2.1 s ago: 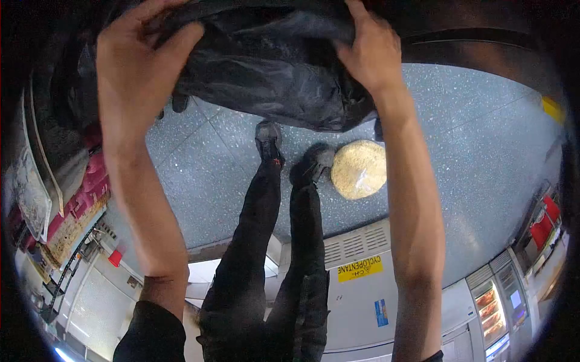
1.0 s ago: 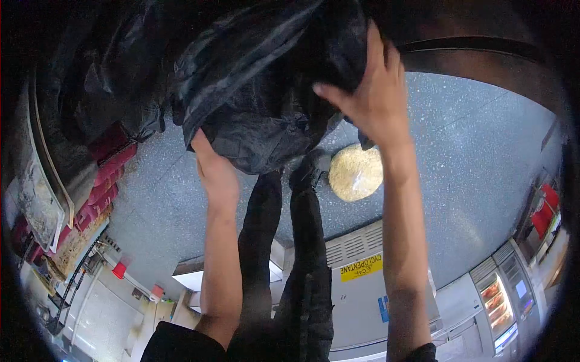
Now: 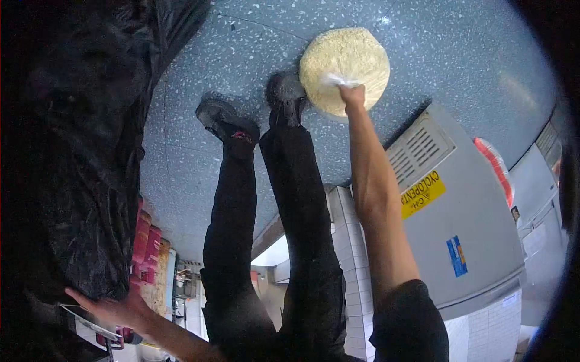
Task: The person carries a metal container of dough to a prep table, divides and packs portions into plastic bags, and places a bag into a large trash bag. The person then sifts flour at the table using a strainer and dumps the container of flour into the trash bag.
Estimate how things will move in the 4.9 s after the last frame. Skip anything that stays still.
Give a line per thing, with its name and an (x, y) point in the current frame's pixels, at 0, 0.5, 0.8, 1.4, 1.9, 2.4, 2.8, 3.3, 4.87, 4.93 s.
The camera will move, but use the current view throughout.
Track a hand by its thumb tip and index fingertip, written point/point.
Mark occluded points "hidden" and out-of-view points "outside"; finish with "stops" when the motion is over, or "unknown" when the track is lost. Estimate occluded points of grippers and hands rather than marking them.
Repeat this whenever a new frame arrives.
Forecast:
black trash bag: (95, 154) (73, 178) (41, 194) (30, 229) hidden hidden (30, 222) hidden hidden hidden
clear plastic bag of dough: (344, 71) (414, 149) outside (63, 325) (27, 215) hidden hidden hidden hidden hidden
left hand: (89, 274)/(65, 280) (82, 278)/(94, 251) (91, 282)/(101, 263) (101, 295)/(114, 282) (67, 308)/(68, 291) (64, 295)/(71, 288) (48, 302)/(64, 299) unknown
right hand: (340, 82)/(355, 86) (455, 168)/(446, 168) outside unknown

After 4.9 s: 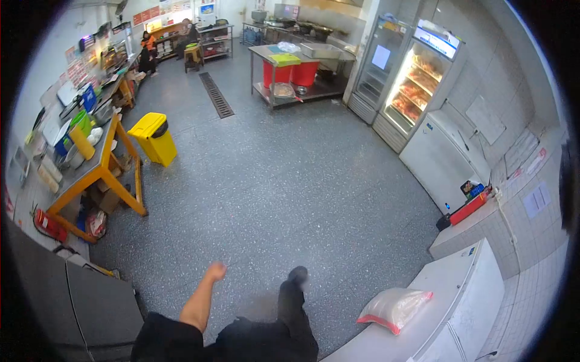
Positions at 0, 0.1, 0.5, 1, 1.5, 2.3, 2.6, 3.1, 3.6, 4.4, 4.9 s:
left hand: (225, 269)/(223, 270) (239, 245)/(236, 247) (264, 212)/(260, 216) (264, 163)/(261, 168) (304, 103)/(302, 106) (298, 83)/(298, 86) (297, 84)/(298, 86) (310, 101)/(309, 102) (299, 98)/(296, 102) (294, 90)/(297, 92) (295, 97)/(300, 98)
right hand: (328, 359)/(326, 359) (328, 344)/(326, 345) (353, 216)/(352, 221) (345, 168)/(343, 172) (366, 144)/(364, 146) (322, 75)/(322, 77) (309, 74)/(309, 76) (284, 84)/(283, 85) (280, 89)/(278, 90) (282, 86)/(282, 88) (283, 84)/(283, 85)

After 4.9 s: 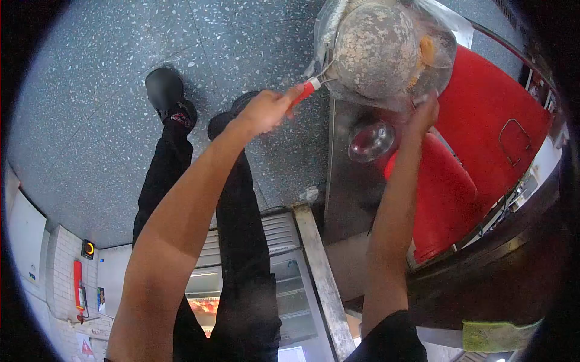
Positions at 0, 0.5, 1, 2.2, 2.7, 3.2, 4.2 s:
red-handled strainer: (377, 52) (377, 49) (379, 53) (413, 172) (404, 131) (391, 106) (391, 106)
plastic-lined metal flour container: (385, 54) (385, 54) (385, 54) (376, 45) (317, 44) (294, 49) hidden
left hand: (302, 88)/(286, 119) (296, 87)/(283, 105) (304, 104)/(290, 108) (323, 43)/(312, 40) (230, 60)/(230, 52) (206, 79)/(209, 68) unknown
right hand: (436, 91)/(428, 90) (421, 135)/(411, 128) (373, 133)/(368, 133) (374, 205)/(365, 213) (385, 159)/(379, 160) (345, 105)/(332, 101) unknown

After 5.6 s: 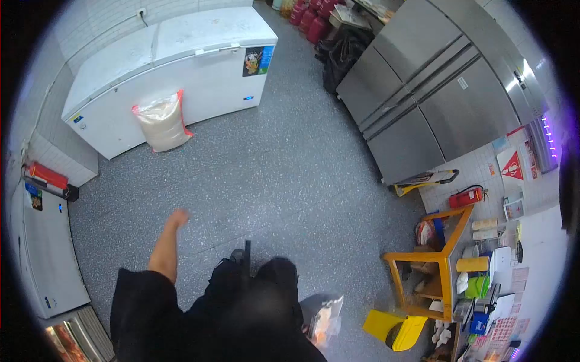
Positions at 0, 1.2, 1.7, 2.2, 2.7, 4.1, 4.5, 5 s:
black trash bag: (337, 68) (337, 68) (338, 60) (333, 59) (350, 39) (358, 41) (349, 59) (346, 50)
plastic-lined metal flour container: (322, 321) (359, 108) (350, 73) (337, 57) (343, 44) (340, 52) (338, 53) (348, 56)
left hand: (189, 214)/(185, 214) (295, 61)/(291, 63) (343, 49)/(343, 49) (325, 48)/(325, 48) (344, 37)/(348, 35) (359, 43)/(361, 46) (334, 54)/(334, 54) (330, 42)/(328, 44)
right hand: (319, 326)/(314, 323) (360, 110)/(356, 114) (350, 69)/(349, 75) (344, 51)/(344, 54) (350, 41)/(349, 42) (355, 56)/(359, 61) (349, 54)/(352, 59) (360, 53)/(361, 58)

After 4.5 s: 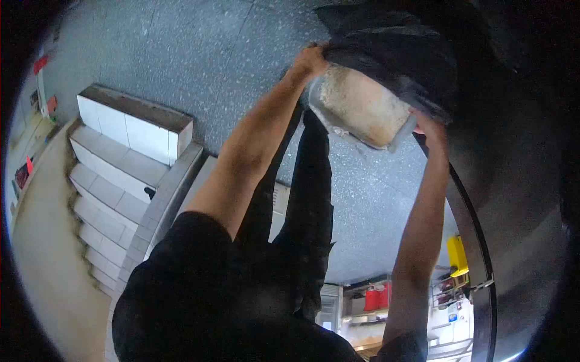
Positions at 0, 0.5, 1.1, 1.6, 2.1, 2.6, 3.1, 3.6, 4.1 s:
black trash bag: (394, 54) (373, 39) (373, 28) (382, 28) outside (375, 12) (366, 14) (372, 12) outside
plastic-lined metal flour container: (361, 107) (400, 89) (386, 80) (376, 81) (408, 75) (407, 63) (405, 66) (401, 71) (398, 64)
left hand: (333, 61)/(329, 43) (314, 121)/(309, 120) (325, 62)/(302, 44) (334, 32)/(328, 22) (381, 27)/(376, 21) (363, 21)/(361, 19) (328, 25)/(322, 12) (335, 37)/(333, 35) (324, 24)/(319, 21)
right hand: (406, 107)/(418, 102) (437, 38)/(441, 47) (427, 40)/(430, 42) (426, 57)/(436, 58) (429, 25)/(435, 25) (420, 7)/(426, 12) (426, 9)/(430, 10) (434, 31)/(440, 22) (424, 15)/(424, 8)

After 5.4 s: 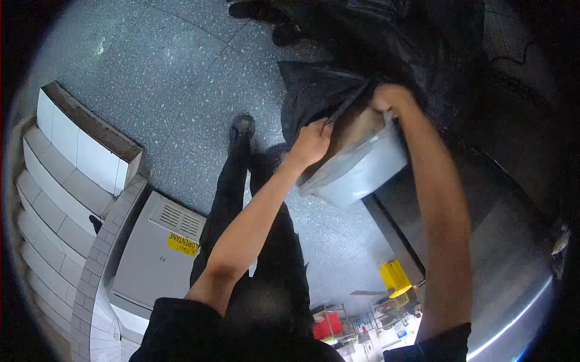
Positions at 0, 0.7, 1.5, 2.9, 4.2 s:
black trash bag: (322, 95) (309, 94) (352, 90) (370, 93) (377, 165)
plastic-lined metal flour container: (355, 158) (360, 161) (353, 179) (312, 253) (309, 266)
left hand: (331, 123)/(332, 120) (304, 135)/(301, 125) (290, 104)/(272, 78) (343, 78)/(339, 77) (365, 176)/(361, 170)
right hand: (383, 105)/(385, 105) (404, 119)/(406, 116) (405, 205)/(414, 192) (293, 284)/(291, 280) (291, 289)/(288, 286)

